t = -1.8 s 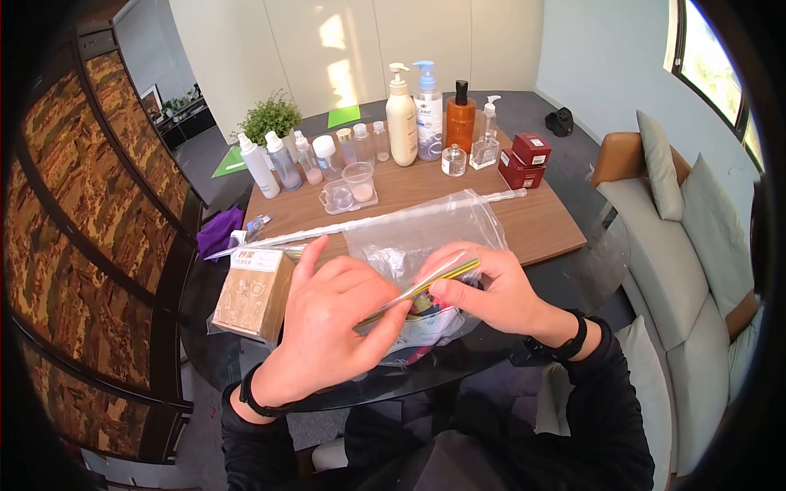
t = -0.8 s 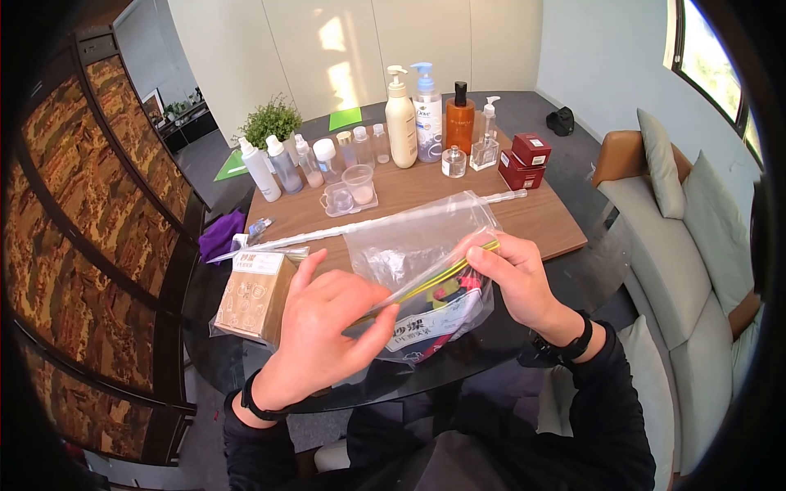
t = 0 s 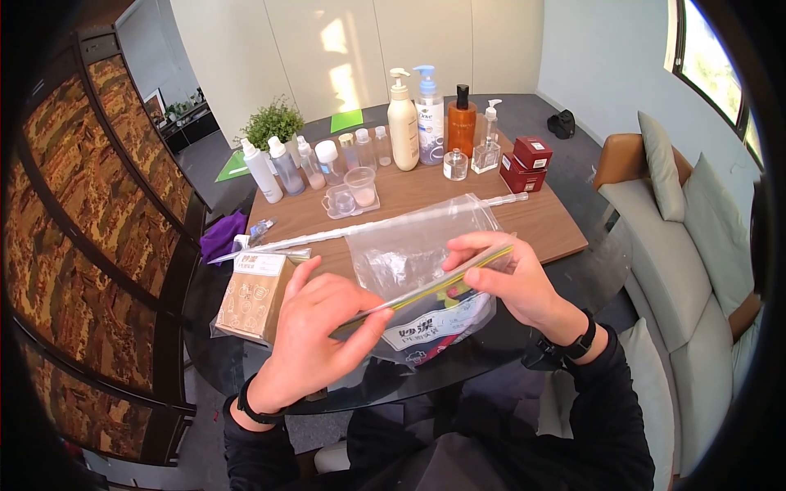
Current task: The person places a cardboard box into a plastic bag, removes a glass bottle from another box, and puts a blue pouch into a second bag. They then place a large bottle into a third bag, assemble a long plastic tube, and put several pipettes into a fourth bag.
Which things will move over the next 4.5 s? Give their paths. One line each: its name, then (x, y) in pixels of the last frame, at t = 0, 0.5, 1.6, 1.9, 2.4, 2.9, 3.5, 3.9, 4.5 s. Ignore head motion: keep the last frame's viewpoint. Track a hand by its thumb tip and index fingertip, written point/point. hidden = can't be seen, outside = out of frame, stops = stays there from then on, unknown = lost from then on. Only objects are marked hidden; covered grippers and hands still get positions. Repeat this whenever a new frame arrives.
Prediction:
zip bag with dark blue pouch: (432, 319) (436, 324) (459, 322) (489, 310) (479, 299) (441, 286) (496, 261) (499, 256) (450, 250)
large clear zip bag: (418, 242) (418, 242) (418, 242) (418, 242) (418, 242) (418, 242) (406, 257) (414, 269) (433, 271)
left hand: (383, 316)/(376, 314) (399, 313)/(395, 306) (404, 315)/(388, 313) (424, 354)/(415, 278) (461, 356)/(440, 281) (428, 340)/(416, 294) (371, 326)/(385, 286) (364, 328)/(379, 309) (271, 323)/(245, 268)
right hand: (467, 270)/(452, 264) (448, 291)/(441, 288) (488, 289)/(483, 287) (548, 244)/(533, 243) (544, 226)/(510, 226) (467, 293)/(456, 278) (522, 257)/(503, 249) (525, 252)/(506, 242) (479, 252)/(461, 240)

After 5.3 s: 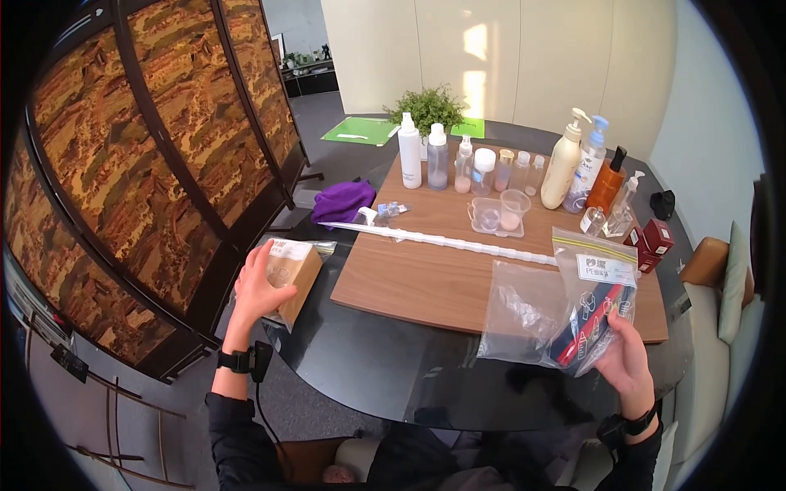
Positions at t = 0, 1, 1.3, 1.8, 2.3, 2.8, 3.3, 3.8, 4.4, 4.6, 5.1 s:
zip bag with dark blue pouch: (594, 303) (537, 342) (286, 240) (271, 253) (289, 252) (279, 260) stops
zip bag with cardboard box: (289, 280) (307, 282) stops
large clear zip bag: (526, 313) (526, 313) (526, 313) (526, 313) (526, 313) (562, 315) (540, 327) (511, 331) (536, 305) (540, 307) (529, 319)
left hand: (290, 291)/(270, 242) (515, 385)/(505, 310) (272, 294)/(253, 240) (262, 274)/(249, 240) (325, 254)/(327, 228) (534, 364)/(569, 328) (496, 353)/(522, 360) (560, 390)/(577, 340) (564, 368)/(594, 349) (566, 363)/(591, 350) (581, 370)/(597, 359)
right hand: (612, 315)/(598, 300) (568, 381)/(562, 343) (614, 377)/(608, 341) (627, 390)/(622, 361) (633, 378)/(634, 344) (631, 373)/(635, 345) (606, 352)/(592, 345) (558, 380)/(547, 369) (573, 384)/(567, 372) (572, 384)/(565, 373) (573, 381)/(567, 366)

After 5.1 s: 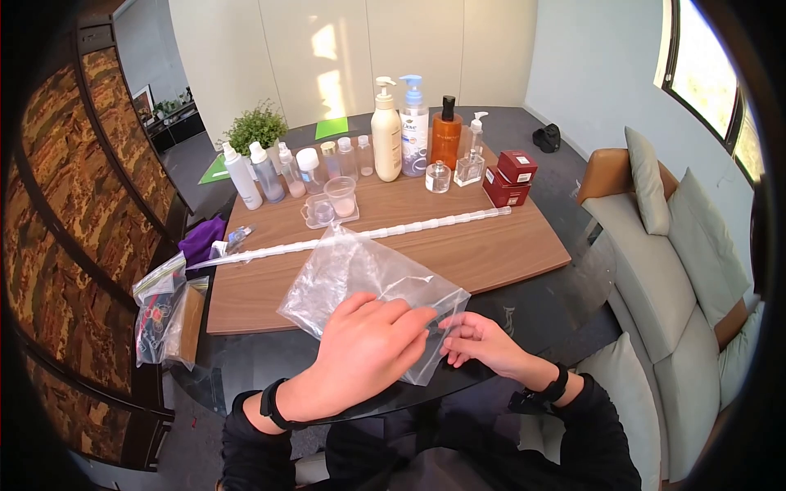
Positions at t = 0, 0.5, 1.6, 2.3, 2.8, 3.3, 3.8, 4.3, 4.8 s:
large clear zip bag: (371, 295) (379, 296) (341, 289) (347, 292) (355, 286) (362, 296) (355, 297) stops
cream pump bottle: (386, 139) (386, 139) (382, 138) (374, 141) (408, 167) (402, 244) (393, 267) stops
left hand: (417, 333)/(428, 317) (406, 321)/(410, 305) (349, 333)/(356, 321) (350, 336)/(363, 318) (381, 343)/(395, 330) (413, 346)/(420, 340) (412, 346)/(418, 343) (409, 347)/(420, 339) (408, 349)/(426, 333)
right hand: (448, 341)/(439, 328) (447, 343)/(438, 330) (380, 88)/(381, 74) (380, 102)/(384, 88) (440, 141)/(437, 136) (449, 267)/(445, 247) (432, 321)/(429, 311) (433, 322)/(427, 309) (432, 311)/(430, 286)

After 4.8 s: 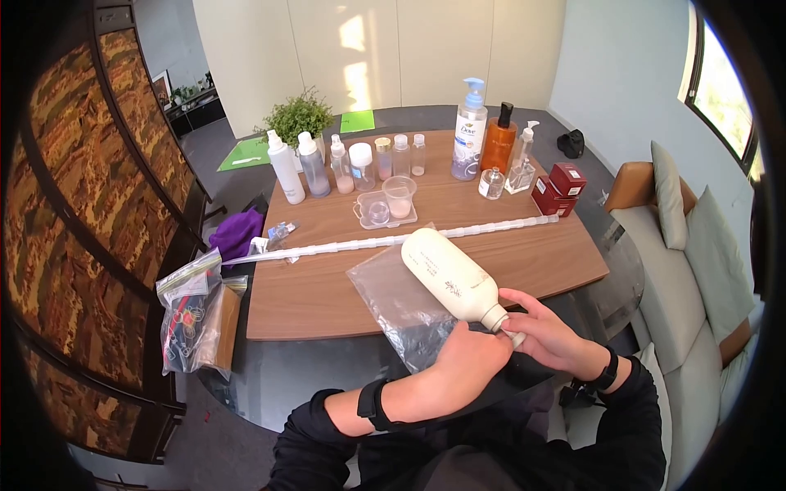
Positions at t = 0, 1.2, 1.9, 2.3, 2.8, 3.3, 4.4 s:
large clear zip bag: (411, 304) (434, 271) (407, 299) (424, 312) (429, 322) (448, 316) (444, 314)
cream pump bottle: (453, 279) (556, 338) (478, 326) (446, 313) (442, 312) (471, 283) (500, 317)
left hand: (479, 358)/(498, 343) (465, 315)/(465, 311) (484, 355)/(498, 346) (507, 379)/(522, 366) (515, 388)/(524, 378) (507, 318)/(514, 315) (505, 334)/(518, 318)
right hand: (507, 322)/(498, 296) (627, 367)/(594, 351) (544, 347)/(518, 349) (501, 356)/(480, 328) (511, 324)/(479, 326) (532, 329)/(502, 274) (579, 323)/(561, 302)

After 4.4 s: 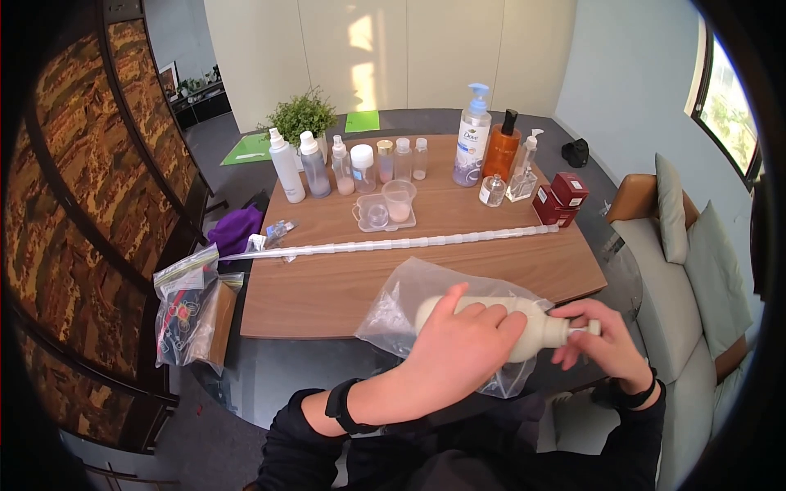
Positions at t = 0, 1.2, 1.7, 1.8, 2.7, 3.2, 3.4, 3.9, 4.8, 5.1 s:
large clear zip bag: (436, 322) (408, 304) (399, 290) (398, 289) (424, 300) (447, 282) (425, 285) (457, 259) (476, 242) (476, 249)
cream pump bottle: (494, 327) (478, 169) (449, 147) stops
left hand: (497, 345)/(510, 329) (456, 358)/(474, 346) (437, 339)/(452, 322) (437, 336)/(451, 319) (443, 275)/(467, 259) (398, 224)/(402, 208) (356, 207)/(374, 194) (319, 193)/(377, 186) (410, 240)/(404, 198) (408, 250)/(407, 204)
right hand: (572, 337)/(555, 315) (494, 119)/(499, 128) (448, 97)/(454, 98) (447, 94)/(453, 97) (492, 280)/(473, 234) (529, 339)/(489, 200) (474, 238)/(473, 175) (499, 196)/(501, 164) (509, 194)/(511, 179) (508, 206)/(508, 188)

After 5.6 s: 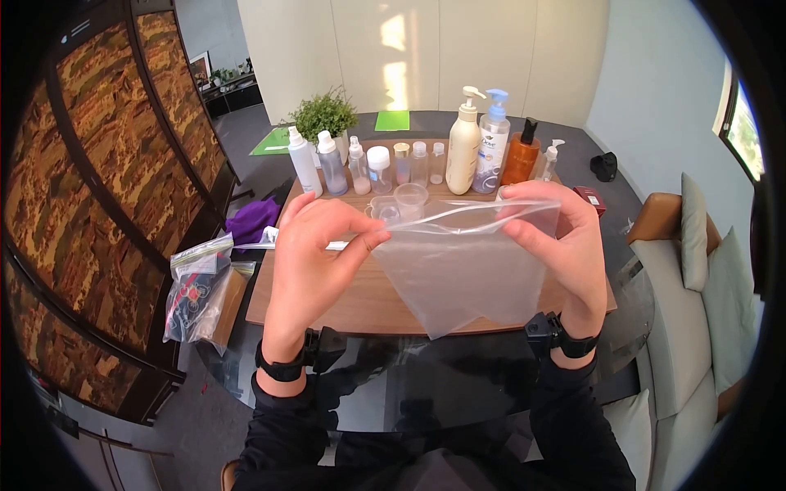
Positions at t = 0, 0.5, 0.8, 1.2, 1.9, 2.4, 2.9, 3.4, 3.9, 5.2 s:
large clear zip bag: (461, 260) (458, 270) (454, 275) (445, 298) (449, 310) (450, 313) (460, 317) (461, 314) (456, 305) (474, 289)
left hand: (380, 234)/(370, 232) (395, 252)/(385, 250) (389, 255)/(378, 252) (405, 273)/(403, 266) (422, 281)/(419, 269) (419, 278)/(421, 271) (421, 295)/(424, 293) (423, 289)/(425, 283) (419, 277)/(420, 271) (414, 266)/(411, 261)
right hand: (509, 213)/(506, 200) (490, 233)/(487, 221) (491, 238)/(489, 226) (457, 271)/(456, 254) (457, 271)/(454, 263) (456, 276)/(458, 263) (456, 293)/(459, 283) (464, 284)/(461, 274) (475, 271)/(471, 259) (513, 250)/(516, 242)

